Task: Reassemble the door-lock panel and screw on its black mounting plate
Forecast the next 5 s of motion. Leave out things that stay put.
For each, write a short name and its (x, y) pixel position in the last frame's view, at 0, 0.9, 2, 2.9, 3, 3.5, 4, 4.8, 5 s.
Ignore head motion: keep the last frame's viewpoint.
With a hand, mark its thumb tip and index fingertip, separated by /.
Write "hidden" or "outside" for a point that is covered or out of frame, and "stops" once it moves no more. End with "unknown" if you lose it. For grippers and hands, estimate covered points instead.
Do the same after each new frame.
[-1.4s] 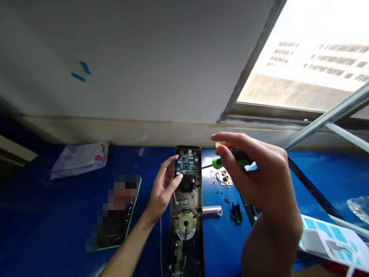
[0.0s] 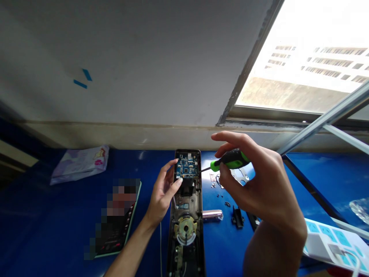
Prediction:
green and black screwdriver: (226, 162) (270, 162) (274, 167) (238, 151) (225, 148) (194, 152) (184, 156) (182, 166) (184, 167)
left hand: (180, 177)/(176, 161) (199, 177)/(202, 171) (217, 178)/(219, 187) (177, 174)/(169, 155) (178, 177)/(172, 156) (177, 178)/(174, 159) (176, 180)/(171, 158) (179, 183)/(182, 173) (179, 183)/(182, 173)
right hand: (220, 162)/(211, 140) (263, 164)/(271, 144) (272, 165)/(265, 153) (226, 149)/(254, 121) (211, 150)/(233, 122) (185, 152)/(193, 130) (174, 161)/(177, 138) (164, 161)/(174, 156) (164, 158)/(180, 160)

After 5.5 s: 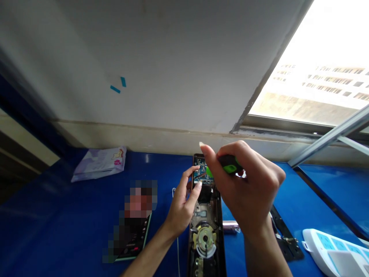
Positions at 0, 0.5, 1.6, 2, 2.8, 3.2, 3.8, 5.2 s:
green and black screwdriver: (222, 166) (222, 163) (227, 164) (230, 163) (229, 159) (230, 159) (230, 163) (232, 159)
left hand: (199, 182)/(199, 169) (201, 183)/(199, 167) (205, 182)/(199, 166) (205, 184)/(199, 168) (207, 185)/(200, 169) (205, 186)/(199, 170) stops
right hand: (205, 148)/(220, 169) (204, 150)/(210, 155) (213, 155)/(210, 145) (215, 157)/(214, 147) (217, 159)/(210, 142) (220, 160)/(214, 135) (211, 159)/(210, 150) (221, 163)/(220, 144)

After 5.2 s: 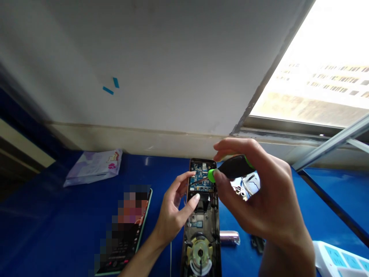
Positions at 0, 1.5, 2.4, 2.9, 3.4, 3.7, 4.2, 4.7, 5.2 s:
green and black screwdriver: (227, 171) (230, 172) (305, 164) (320, 179) (316, 178) (312, 175) (285, 152) (257, 146) (247, 146)
left hand: (198, 194)/(194, 175) (198, 194)/(194, 175) (216, 191)/(222, 180) (228, 183)/(233, 194) (233, 188)/(235, 197) (245, 173)/(252, 171) (198, 173)/(190, 151) (195, 178)/(189, 158) (195, 178)/(189, 159)
right hand: (215, 174)/(214, 152) (224, 172)/(219, 152) (294, 160)/(308, 140) (314, 171)/(305, 156) (307, 172)/(297, 156) (303, 171)/(296, 155) (263, 153)/(293, 131) (242, 147)/(259, 127) (231, 144)/(245, 134)

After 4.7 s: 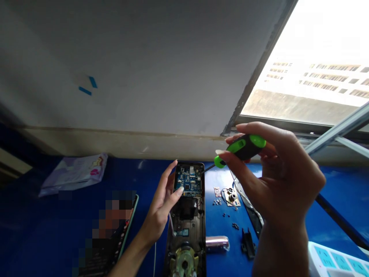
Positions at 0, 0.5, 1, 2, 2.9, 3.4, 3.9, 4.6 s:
green and black screwdriver: (236, 152) (228, 152) (231, 152) (233, 153) (205, 165) (226, 165) (233, 166) (236, 162)
left hand: (181, 184)/(176, 162) (181, 184)/(176, 163) (184, 186)/(175, 162) (184, 186)/(173, 161) (184, 188)/(168, 158) (184, 188)/(169, 158) (184, 188)/(171, 159) (183, 188)/(173, 161)
right hand: (222, 154)/(237, 132) (212, 149)/(225, 139) (208, 143)/(223, 146) (212, 144)/(219, 149) (195, 164)/(182, 155) (205, 157)/(220, 164) (217, 154)/(221, 158) (234, 161)/(221, 137)

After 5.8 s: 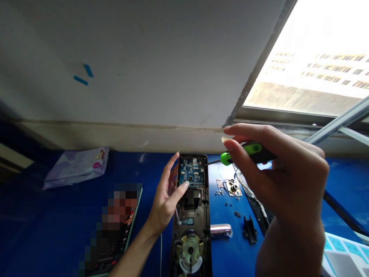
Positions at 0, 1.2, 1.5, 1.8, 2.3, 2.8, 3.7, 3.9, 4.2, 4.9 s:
green and black screwdriver: (243, 155) (246, 153) (246, 151) (246, 155) (246, 152) (243, 150) (260, 144) (304, 146) (354, 158) (315, 167)
left hand: (187, 180)/(177, 155) (186, 179)/(176, 154) (187, 179)/(176, 155) (187, 178)/(177, 154) (187, 179)/(177, 154) (187, 179)/(178, 154) (182, 177)/(175, 154) (203, 175)/(207, 155) (231, 173)/(232, 180) (224, 181)/(227, 191)
right hand: (230, 146)/(223, 140) (231, 152)/(230, 134) (242, 149)/(232, 124) (231, 146)/(226, 140) (238, 147)/(228, 128) (241, 149)/(230, 122) (252, 148)/(256, 122) (285, 149)/(313, 120) (334, 159)/(364, 126) (306, 164)/(300, 144)

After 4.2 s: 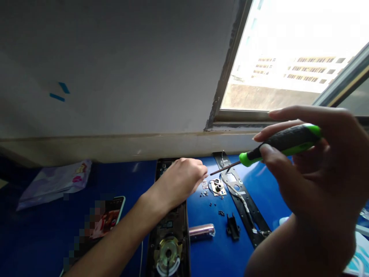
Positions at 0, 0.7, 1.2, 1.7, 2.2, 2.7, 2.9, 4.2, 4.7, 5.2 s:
green and black screwdriver: (269, 148) (261, 159) (245, 157) (184, 145) (152, 146) (144, 145) (142, 147) (136, 147) (139, 150) (143, 152)
left hand: (206, 173)/(208, 180) (207, 182)/(210, 191) (192, 172)/(200, 166) (159, 179)/(156, 159) (158, 185)/(159, 166) (158, 187)/(161, 168) stops
right hand: (262, 150)/(266, 122) (256, 157)/(249, 140) (238, 157)/(236, 132) (174, 152)/(183, 110) (146, 151)/(145, 122) (146, 157)/(129, 121) (148, 156)/(126, 118) (142, 157)/(112, 119) (139, 154)/(116, 122) (141, 160)/(120, 134)

